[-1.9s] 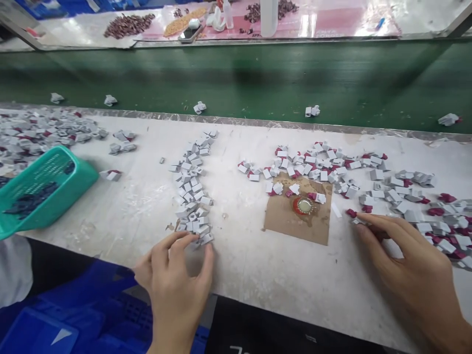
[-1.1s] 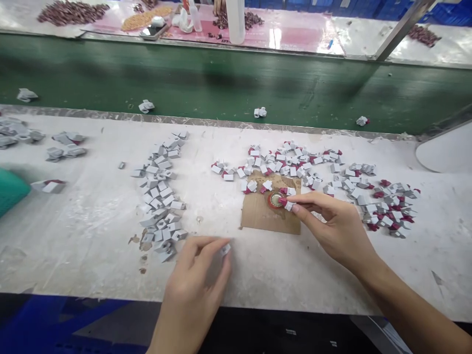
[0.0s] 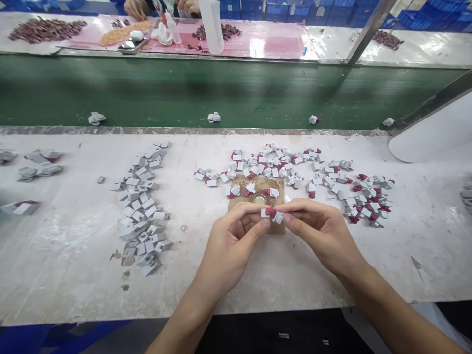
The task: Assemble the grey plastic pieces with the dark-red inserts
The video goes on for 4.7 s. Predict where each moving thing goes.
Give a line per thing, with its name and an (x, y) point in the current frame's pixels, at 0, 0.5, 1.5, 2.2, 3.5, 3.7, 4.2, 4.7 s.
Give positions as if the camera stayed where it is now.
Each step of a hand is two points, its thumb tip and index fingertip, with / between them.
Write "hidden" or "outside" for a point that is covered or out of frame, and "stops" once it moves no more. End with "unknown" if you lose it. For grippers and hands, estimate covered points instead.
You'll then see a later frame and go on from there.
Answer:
grey piece with dark-red insert: (276, 215) (270, 187) (280, 121) (147, 99) stops
small grey plastic piece: (265, 212) (265, 181) (276, 117) (117, 59) stops
grey piece with dark-red insert: (314, 120) (314, 120) (311, 211) (307, 220) (274, 202) (268, 202) (275, 195) (269, 203)
small grey plastic piece: hidden hidden hidden hidden (217, 209) (230, 205) (254, 198) (259, 202)
left hand: (273, 218)/(277, 212) (265, 189)/(266, 183) (286, 111)/(276, 108) (151, 190)/(143, 182) (219, 212)/(219, 207) (232, 209)/(230, 203) (259, 200)/(260, 193) (265, 206)/(270, 201)
right hand: (279, 215)/(274, 211) (282, 163)/(272, 158) (307, 213)/(301, 212) (312, 224)/(307, 219) (279, 204)/(275, 200) (274, 204)/(265, 202) (277, 195)/(276, 184) (269, 205)/(264, 195)

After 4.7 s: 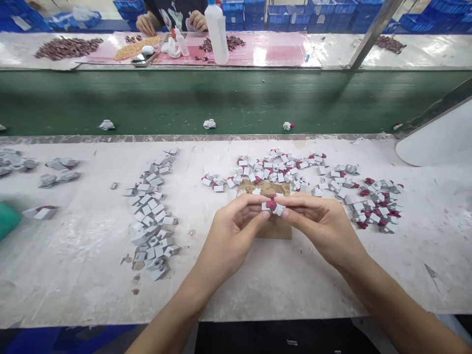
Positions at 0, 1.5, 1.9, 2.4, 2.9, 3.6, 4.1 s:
grey piece with dark-red insert: (276, 207) (276, 129) (260, 128) stops
small grey plastic piece: (265, 206) (272, 126) (255, 127) stops
grey piece with dark-red insert: (288, 126) (343, 217) (354, 223) (332, 221) (272, 195) (274, 193) (286, 181)
small grey plastic piece: hidden hidden hidden hidden (173, 207) (211, 202) (268, 180)
left hand: (273, 211)/(277, 206) (285, 116)/(277, 113) (201, 186)/(199, 175) (166, 229)/(164, 220) (178, 212)/(177, 214) (218, 214)/(219, 211) (273, 196)/(272, 194)
right hand: (276, 210)/(271, 201) (336, 221)/(328, 222) (344, 230)/(333, 219) (323, 227)/(317, 218) (280, 210)/(274, 205) (286, 205)/(281, 199) (294, 194)/(289, 193)

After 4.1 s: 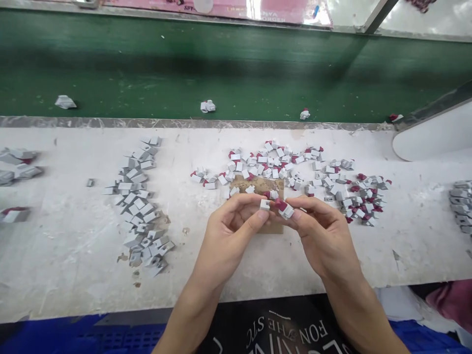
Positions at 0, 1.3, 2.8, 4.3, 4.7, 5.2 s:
grey piece with dark-red insert: (285, 208) (293, 88) (229, 100) stops
small grey plastic piece: (265, 205) (276, 104) (221, 103) stops
grey piece with dark-red insert: (305, 115) (319, 114) (272, 215) (312, 220) (317, 215) (307, 218)
small grey plastic piece: hidden hidden (211, 218) (291, 236) (298, 220) (299, 219)
left hand: (268, 207)/(266, 201) (275, 116)/(274, 111) (215, 216)/(219, 214) (253, 200)/(263, 209) (266, 205)/(264, 196) (281, 213)/(281, 206)
right hand: (290, 208)/(285, 203) (307, 118)/(296, 125) (278, 215)/(267, 214) (294, 212)/(288, 205) (297, 207)/(288, 201) (290, 211)/(285, 206)

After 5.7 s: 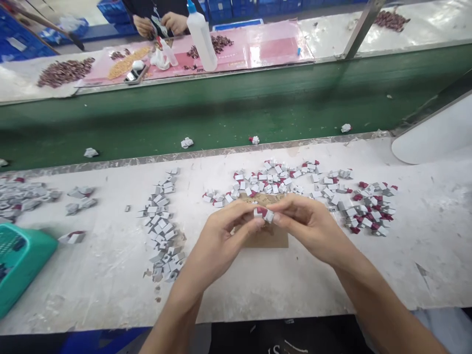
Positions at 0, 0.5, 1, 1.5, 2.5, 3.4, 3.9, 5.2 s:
grey piece with dark-red insert: (266, 214) (245, 125) (148, 147) stops
small grey plastic piece: (257, 213) (241, 126) (143, 148) stops
grey piece with dark-red insert: (254, 140) (264, 124) (307, 224) (307, 222) (263, 225) (266, 222) (263, 221) (229, 136)
small grey plastic piece: hidden hidden hidden (170, 179) (213, 235) (231, 230) (251, 220) (225, 138)
grey piece with dark-red insert: (346, 128) (346, 128) (346, 128) (346, 128) (346, 128) (346, 128) (346, 128) (301, 227)
left hand: (262, 217)/(269, 216) (245, 132)/(246, 130) (234, 151)/(235, 141) (178, 182)/(167, 181) (219, 238)/(222, 234) (244, 232)/(243, 226) (269, 222)/(269, 215) (228, 154)/(232, 143)
right hand: (270, 215)/(263, 216) (263, 128)/(257, 126) (306, 231)/(302, 224) (313, 223)/(307, 219) (276, 226)/(271, 225) (278, 219)/(273, 212) (275, 218)/(270, 214) (299, 230)/(299, 228)

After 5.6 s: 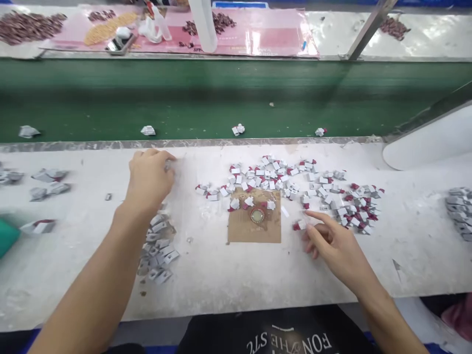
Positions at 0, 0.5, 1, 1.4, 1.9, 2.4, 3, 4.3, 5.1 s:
grey piece with dark-red insert: (300, 225) (295, 237) (295, 231) (285, 233) (260, 224) (263, 222) (265, 223) (232, 117) (232, 117)
small grey plastic piece: (169, 164) (165, 165) (204, 227) (203, 229) (227, 223) (241, 213) (262, 214) (243, 132) (243, 132)
grey piece with dark-red insert: (320, 132) (320, 132) (320, 132) (320, 132) (320, 132) (320, 132) (320, 132) (303, 222) (300, 218)
left hand: (172, 167)/(178, 164) (168, 166)/(173, 165) (206, 228)/(205, 229) (205, 235)/(206, 224) (230, 227)/(231, 219) (247, 216)/(248, 209) (271, 217)/(272, 210) (217, 156)/(224, 149) (166, 175)/(160, 180)
right hand: (304, 222)/(299, 215) (303, 236)/(288, 232) (296, 240)/(291, 226) (297, 235)/(289, 229) (273, 223)/(264, 219) (276, 221)/(268, 212) (275, 216)/(271, 209) (304, 225)/(303, 217) (300, 222)/(297, 216)

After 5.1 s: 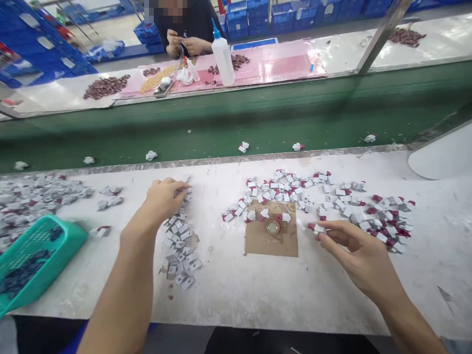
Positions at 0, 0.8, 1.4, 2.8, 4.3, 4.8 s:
grey piece with dark-red insert: (316, 228) (287, 225) (291, 213) (267, 142) stops
small grey plastic piece: (184, 189) (250, 214) (279, 212) (262, 144) stops
grey piece with dark-red insert: (297, 147) (297, 147) (297, 147) (313, 229) (279, 229) (283, 226)
left hand: (195, 188)/(190, 192) (255, 216)/(253, 212) (283, 214)/(286, 209) (258, 149)/(257, 143) (201, 210)/(208, 208) (230, 216)/(230, 211)
right hand: (318, 233)/(316, 227) (290, 227)/(286, 222) (295, 214)/(293, 207) (311, 230)/(309, 230) (285, 230)/(279, 230) (290, 227)/(284, 226)

